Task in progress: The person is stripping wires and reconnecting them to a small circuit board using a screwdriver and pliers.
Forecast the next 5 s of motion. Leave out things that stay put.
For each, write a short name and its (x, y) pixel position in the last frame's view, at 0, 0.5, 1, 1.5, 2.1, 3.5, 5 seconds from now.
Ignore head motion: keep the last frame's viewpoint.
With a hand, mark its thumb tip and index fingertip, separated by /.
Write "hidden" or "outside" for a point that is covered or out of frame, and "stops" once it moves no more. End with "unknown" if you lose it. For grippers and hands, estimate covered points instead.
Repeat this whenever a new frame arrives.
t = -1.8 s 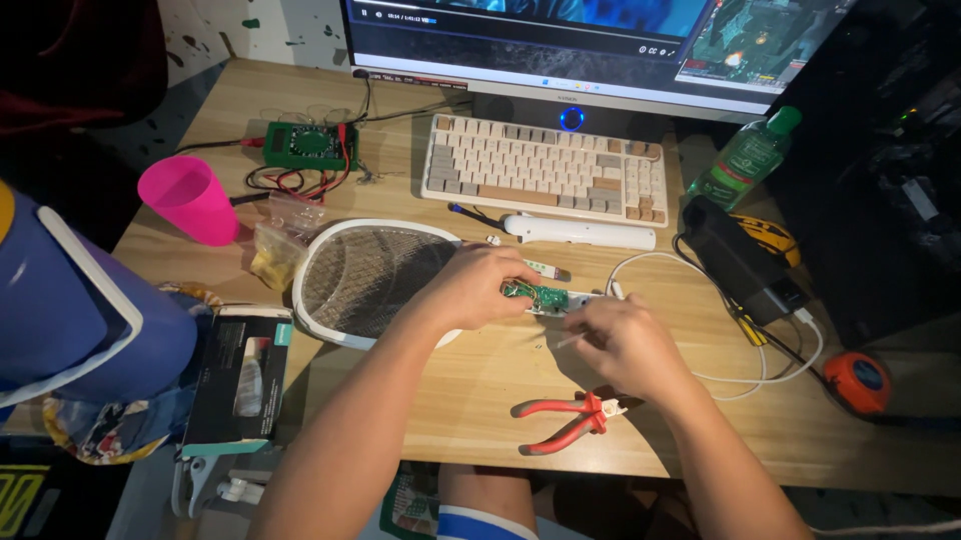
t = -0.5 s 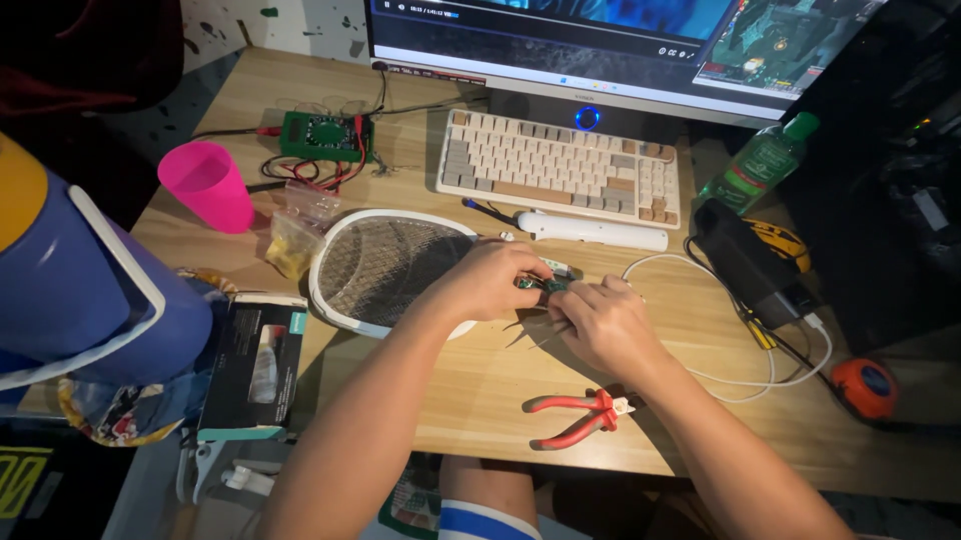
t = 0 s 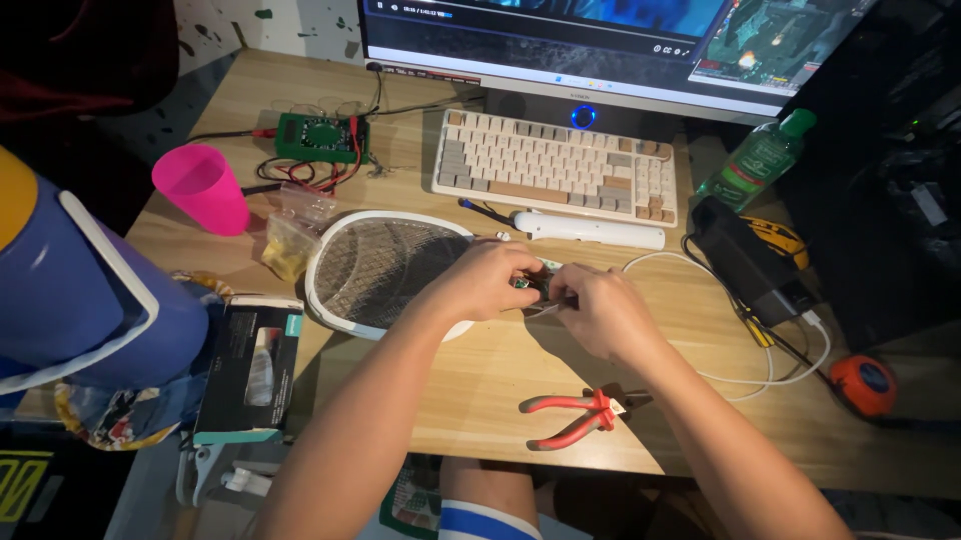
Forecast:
metal tweezers: (547, 309) (563, 298) hidden hidden hidden hidden hidden
small green circuit board: (533, 280) (540, 284) (551, 292) stops
right hand: (555, 312)/(560, 293) (565, 308)/(571, 295) (583, 325)/(583, 313) (576, 321)/(579, 315) (587, 324)/(576, 310) (584, 324)/(577, 313) (581, 331)/(575, 321)

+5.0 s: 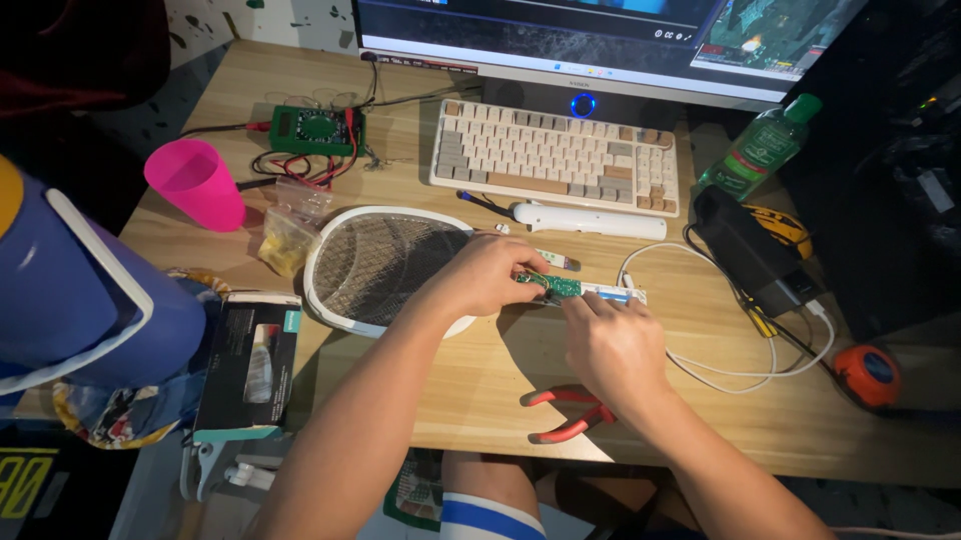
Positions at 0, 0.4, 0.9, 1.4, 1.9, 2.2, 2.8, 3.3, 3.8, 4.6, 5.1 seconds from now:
metal tweezers: hidden hidden (620, 298) (614, 301) hidden hidden hidden hidden hidden hidden (575, 318)
right hand: (582, 322)/(575, 312) (589, 310)/(589, 308) (609, 299)/(611, 290) (601, 299)/(603, 291) (580, 307)/(583, 309) (581, 308)/(586, 313) (592, 320)/(579, 302) (585, 326)/(571, 302) (582, 324)/(569, 300) (584, 329)/(580, 315) (589, 331)/(583, 312)

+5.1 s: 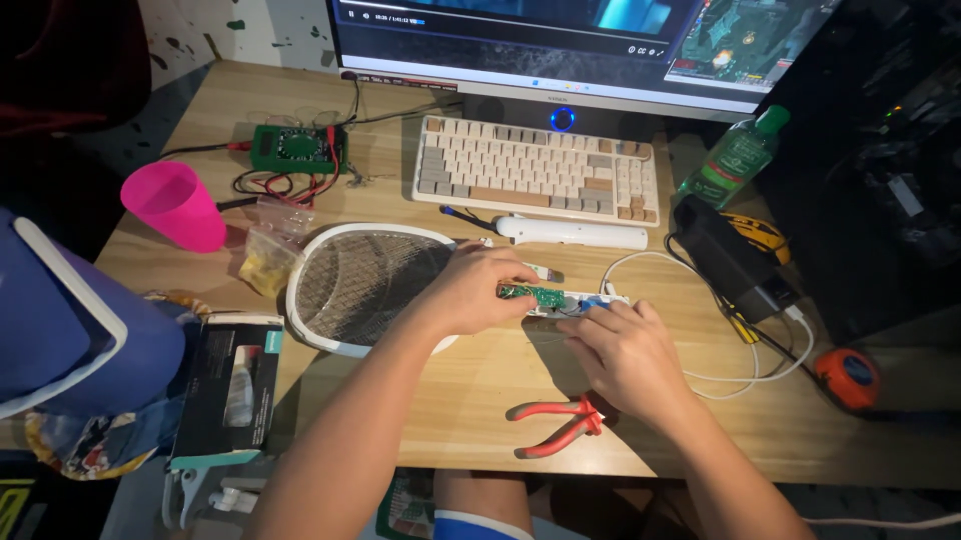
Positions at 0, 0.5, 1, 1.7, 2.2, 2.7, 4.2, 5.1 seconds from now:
metal tweezers: (559, 333) (562, 335) hidden hidden (583, 308) (582, 305) (581, 287) (584, 290)
left hand: (532, 309)/(532, 285) (534, 326)/(539, 293) (520, 306)/(537, 288) (521, 305)/(535, 280) (548, 319)/(552, 301) (553, 309)/(553, 297) (563, 301)/(564, 300) (567, 303)/(561, 296)
right hand: (572, 345)/(566, 326) (573, 343)/(570, 325) (573, 344)/(558, 316) (569, 340)/(555, 313) (596, 317)/(594, 308) (591, 319)/(588, 308) (578, 302)/(574, 294) (579, 300)/(576, 296)

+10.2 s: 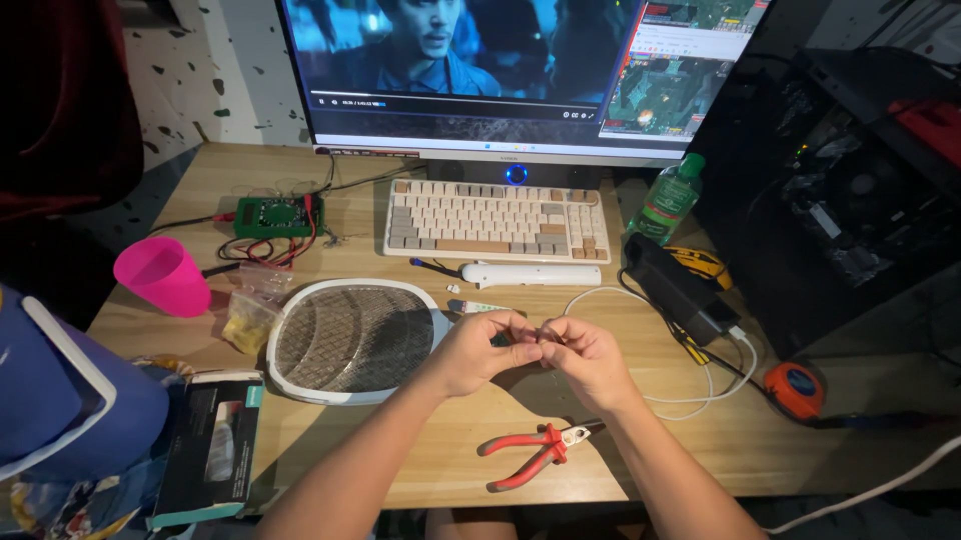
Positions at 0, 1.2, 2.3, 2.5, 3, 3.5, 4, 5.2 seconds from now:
metal tweezers: (544, 336) (551, 326) (558, 327) (553, 328) (550, 326) (564, 321) stops
tiny white electronic component: (539, 342) (532, 323) (524, 320) (515, 309) (511, 309) (519, 314) (527, 318) (530, 326)
left hand: (537, 352)/(534, 343) (524, 323)/(518, 318) (520, 321)/(518, 316) (510, 312)/(514, 307) (507, 311)/(510, 305) (509, 309)/(507, 307) (517, 316)/(524, 320) (525, 329)/(529, 328)
right hand: (548, 348)/(544, 342) (547, 333)/(535, 318) (550, 350)/(528, 322) (547, 354)/(520, 318) (549, 356)/(521, 313) (556, 349)/(532, 307) (546, 333)/(534, 312) (543, 332)/(540, 317)

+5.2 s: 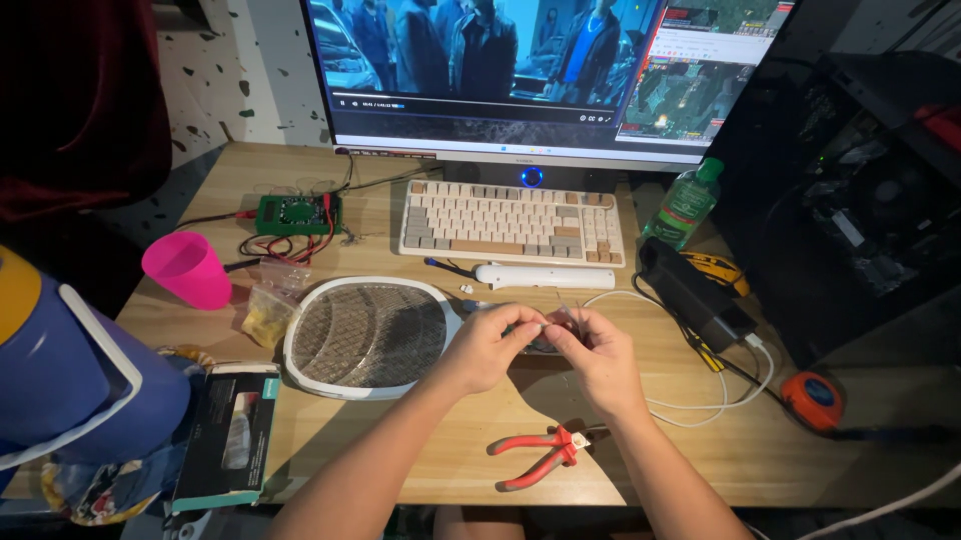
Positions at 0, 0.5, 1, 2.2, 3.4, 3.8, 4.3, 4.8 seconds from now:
metal tweezers: (575, 322) (572, 324) (562, 331) (645, 350) (669, 375) stops
tiny white electronic component: (542, 326) (545, 330) (542, 336) hidden (567, 324) stops
left hand: (537, 328)/(541, 327) (540, 334)/(540, 329) (533, 337)/(542, 337) (540, 333)/(535, 337) (560, 326)/(564, 327) (563, 325)/(566, 326) (560, 325)/(557, 320) (561, 337)/(557, 329)
right hand: (554, 332)/(551, 317) (551, 334)/(552, 328) (556, 342)/(551, 328) (650, 360)/(656, 353) (574, 331)/(574, 320) (572, 332)/(577, 325) (575, 332)/(576, 324) (573, 337)/(574, 333)

